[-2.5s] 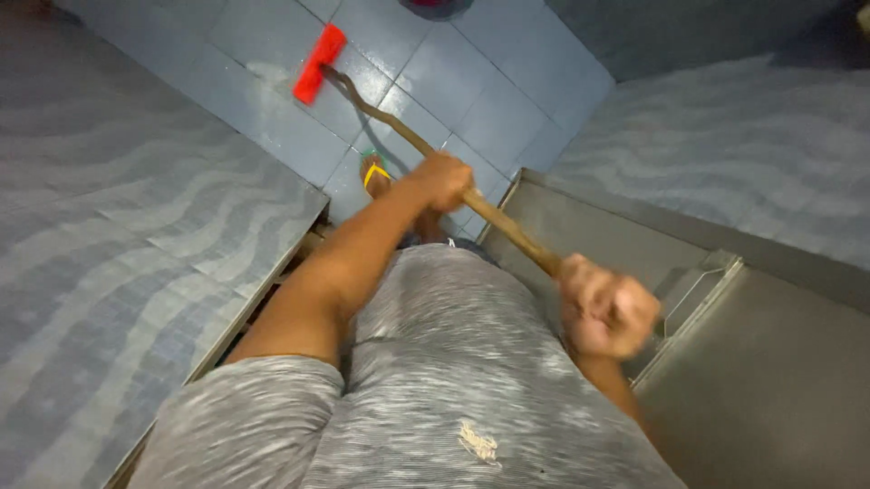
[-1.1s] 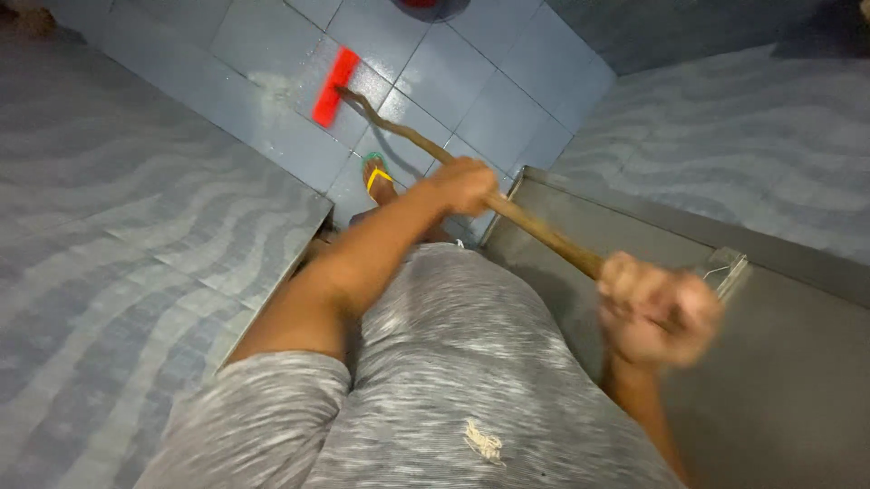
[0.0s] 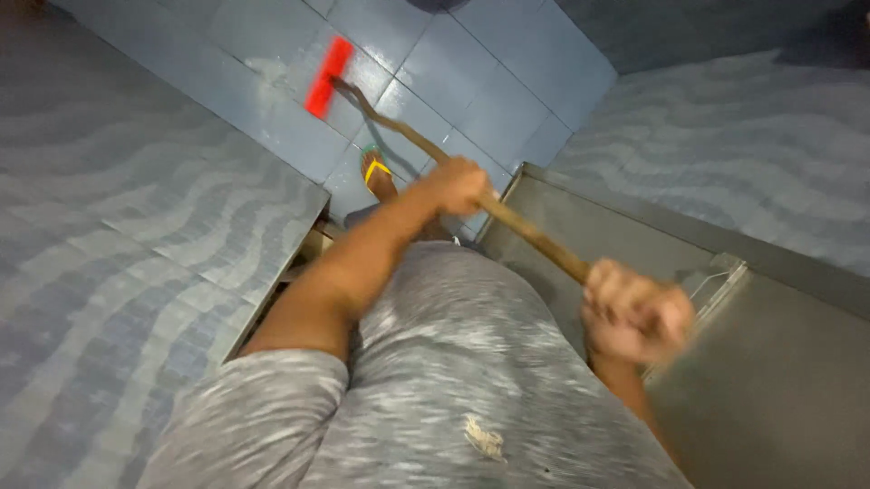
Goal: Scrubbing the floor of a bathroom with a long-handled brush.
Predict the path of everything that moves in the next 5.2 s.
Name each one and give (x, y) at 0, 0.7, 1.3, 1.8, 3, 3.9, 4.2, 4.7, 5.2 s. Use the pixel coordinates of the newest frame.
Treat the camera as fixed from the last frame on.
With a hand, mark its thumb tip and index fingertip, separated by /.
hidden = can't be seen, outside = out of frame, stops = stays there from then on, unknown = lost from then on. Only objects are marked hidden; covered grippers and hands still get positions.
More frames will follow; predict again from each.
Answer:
red scrub brush with long wooden handle: (424, 144) (408, 132) (427, 151) (452, 169) (451, 170) (422, 149) (440, 159) (407, 138) (414, 141)
left hand: (477, 207)/(475, 200) (464, 202)/(461, 193) (475, 217)/(482, 205) (504, 240)/(503, 232) (501, 234)/(503, 229) (467, 213)/(468, 208) (494, 225)/(496, 218) (455, 204)/(457, 200) (467, 212)/(466, 203)
right hand: (674, 314)/(641, 320) (657, 309)/(625, 315) (677, 319)/(644, 329) (739, 368)/(699, 378) (733, 366)/(690, 379) (661, 341)/(647, 350) (734, 352)/(690, 371) (641, 297)/(613, 310) (652, 301)/(621, 314)

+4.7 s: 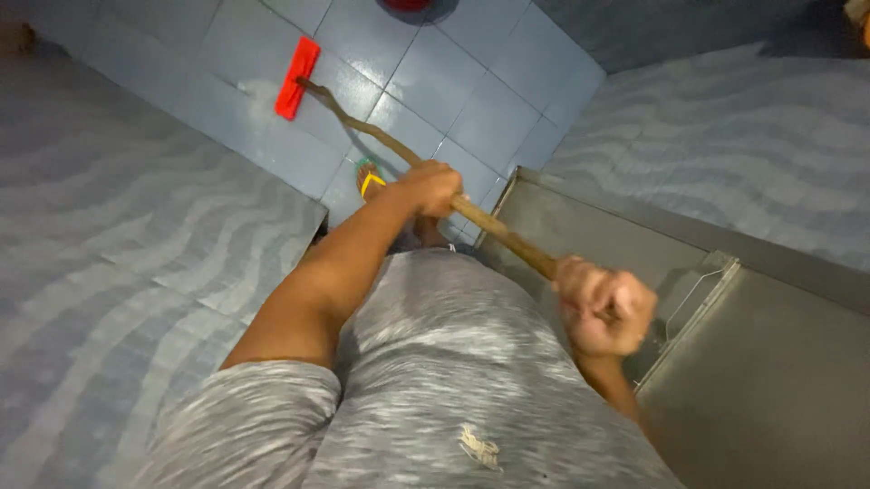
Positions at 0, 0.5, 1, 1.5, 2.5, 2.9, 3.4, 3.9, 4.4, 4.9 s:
red scrub brush with long wooden handle: (396, 145) (402, 148) (427, 164) (436, 179) (401, 143) (421, 162) (437, 173) (429, 166) (394, 142) (406, 142)
left hand: (447, 209)/(449, 205) (459, 216)/(458, 208) (488, 233)/(494, 230) (496, 240)/(490, 234) (450, 205)/(449, 198) (478, 225)/(483, 215) (496, 240)/(488, 233) (493, 233)/(493, 226) (450, 204)/(447, 197) (475, 198)/(459, 198)
right hand: (628, 291)/(601, 306) (637, 295)/(609, 309) (678, 345)/(646, 356) (738, 346)/(694, 361) (678, 322)/(640, 336) (679, 328)/(644, 341) (717, 358)/(674, 371) (717, 345)/(670, 361) (653, 291)/(619, 310) (660, 296)/(627, 305)

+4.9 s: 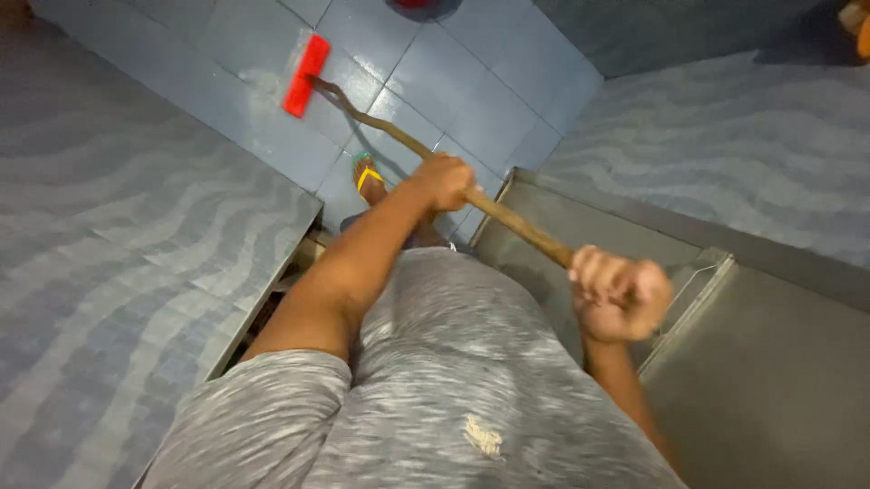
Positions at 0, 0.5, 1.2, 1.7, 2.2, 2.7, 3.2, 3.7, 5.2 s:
red scrub brush with long wooden handle: (408, 141) (419, 160) (395, 131) (421, 160) (439, 167) (426, 160) (398, 138) (411, 149) (428, 166)
left hand: (476, 197)/(460, 197) (470, 224)/(470, 219) (459, 198)/(457, 190) (486, 224)/(474, 218) (510, 230)/(485, 227) (483, 220)/(479, 214) (445, 205)/(445, 197) (459, 215)/(460, 207) (465, 228)/(462, 219)
right hand: (662, 299)/(629, 307) (663, 337)/(622, 343) (625, 281)/(593, 294) (663, 351)/(633, 355) (702, 356)/(673, 367) (671, 314)/(640, 339) (628, 292)/(605, 314) (648, 324)/(618, 339) (625, 308)/(605, 326)

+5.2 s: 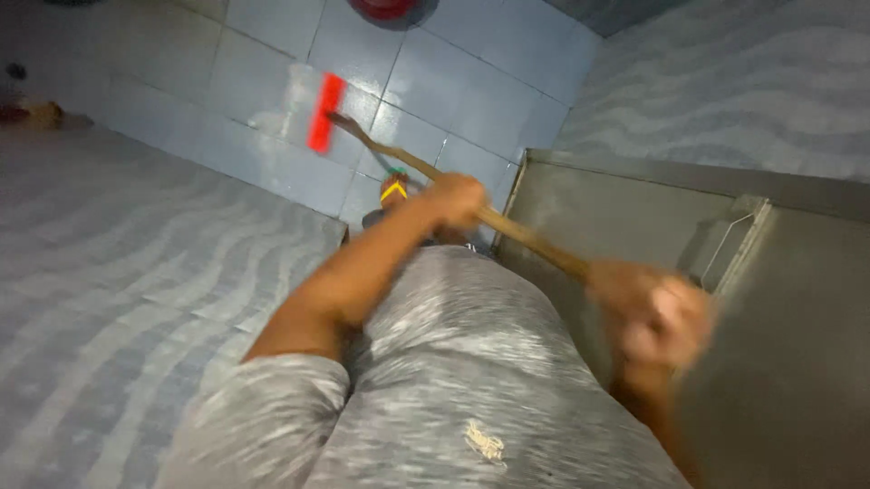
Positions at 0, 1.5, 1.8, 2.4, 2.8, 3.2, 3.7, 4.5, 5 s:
red scrub brush with long wooden handle: (419, 164) (434, 171) (390, 140) (380, 140) (411, 167) (422, 166) (388, 142) (426, 162) (394, 144)
left hand: (471, 222)/(466, 214) (498, 235)/(487, 229) (452, 205)/(448, 193) (445, 208)/(440, 193) (472, 224)/(470, 218) (487, 228)/(487, 221) (462, 190)/(443, 194) (484, 223)/(484, 213) (461, 202)/(448, 199)
right hand: (628, 279)/(611, 300) (690, 332)/(665, 346) (609, 261)/(593, 291) (603, 261)/(595, 277) (642, 292)/(621, 318) (677, 317)/(656, 316) (600, 261)/(595, 276) (683, 297)/(662, 322) (612, 275)/(597, 296)

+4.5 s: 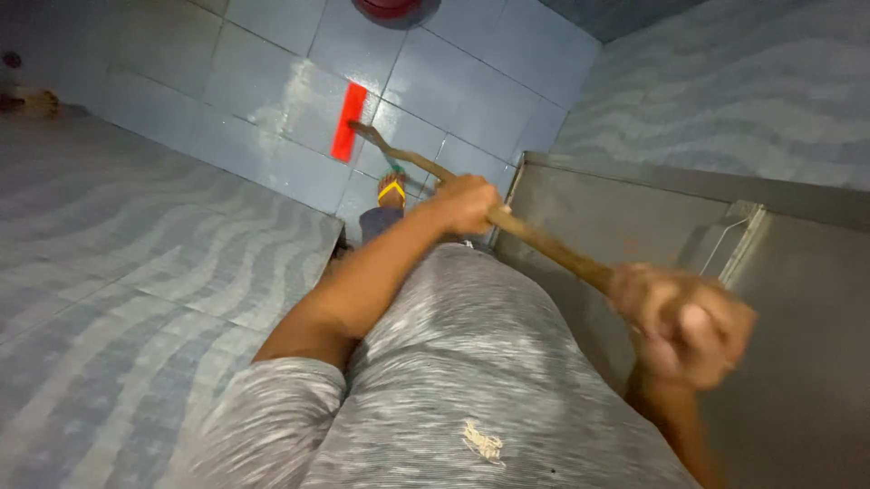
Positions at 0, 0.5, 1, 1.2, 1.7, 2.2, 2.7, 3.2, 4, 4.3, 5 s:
red scrub brush with long wooden handle: (428, 166) (396, 147) (391, 152) (415, 163) (392, 143) (405, 158) (444, 173) (425, 165) (440, 174) (382, 144) (394, 148)
left hand: (486, 226)/(487, 216) (463, 205)/(451, 202) (460, 197)/(448, 198) (484, 217)/(477, 213) (460, 199)/(454, 196) (463, 211)/(472, 201) (518, 230)/(499, 227) (485, 228)/(482, 217) (502, 233)/(497, 228) (449, 208)/(444, 199) (454, 207)/(450, 196)
right hand: (687, 308)/(666, 333) (616, 282)/(600, 303) (620, 262)/(601, 286) (678, 302)/(659, 332) (630, 268)/(612, 295) (646, 289)/(624, 307) (720, 335)/(690, 355) (687, 325)/(662, 350) (711, 327)/(686, 348) (592, 254)/(581, 279) (628, 265)/(607, 290)

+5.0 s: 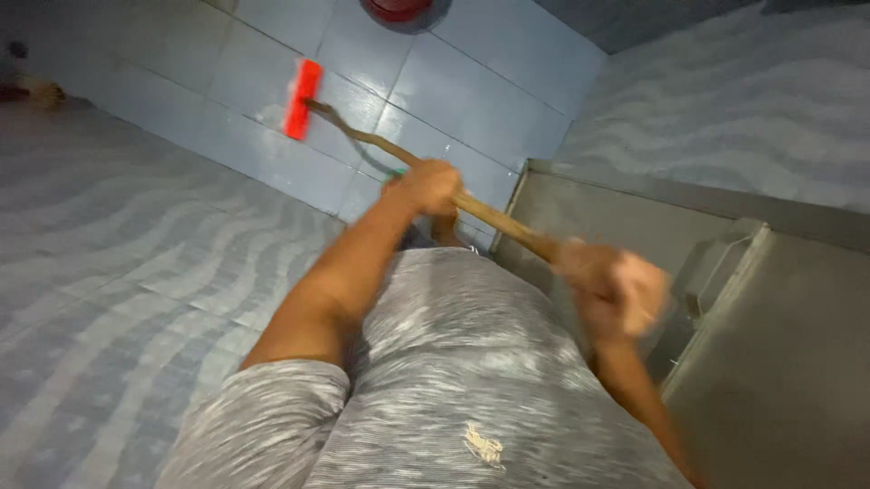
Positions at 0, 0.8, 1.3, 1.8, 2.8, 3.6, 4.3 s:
red scrub brush with long wooden handle: (394, 151) (437, 178) (383, 149) (388, 156) (435, 172) (428, 175) (415, 160)
left hand: (453, 209)/(450, 198) (509, 235)/(493, 231) (446, 209)/(442, 197) (445, 216)/(446, 203) (493, 236)/(488, 228) (485, 239)/(482, 230) (474, 219)/(471, 213)
right hand: (625, 267)/(605, 292) (710, 343)/(681, 366) (621, 259)/(598, 288) (597, 274)/(570, 288) (698, 330)/(676, 356) (681, 338)/(663, 351) (656, 318)/(638, 335)

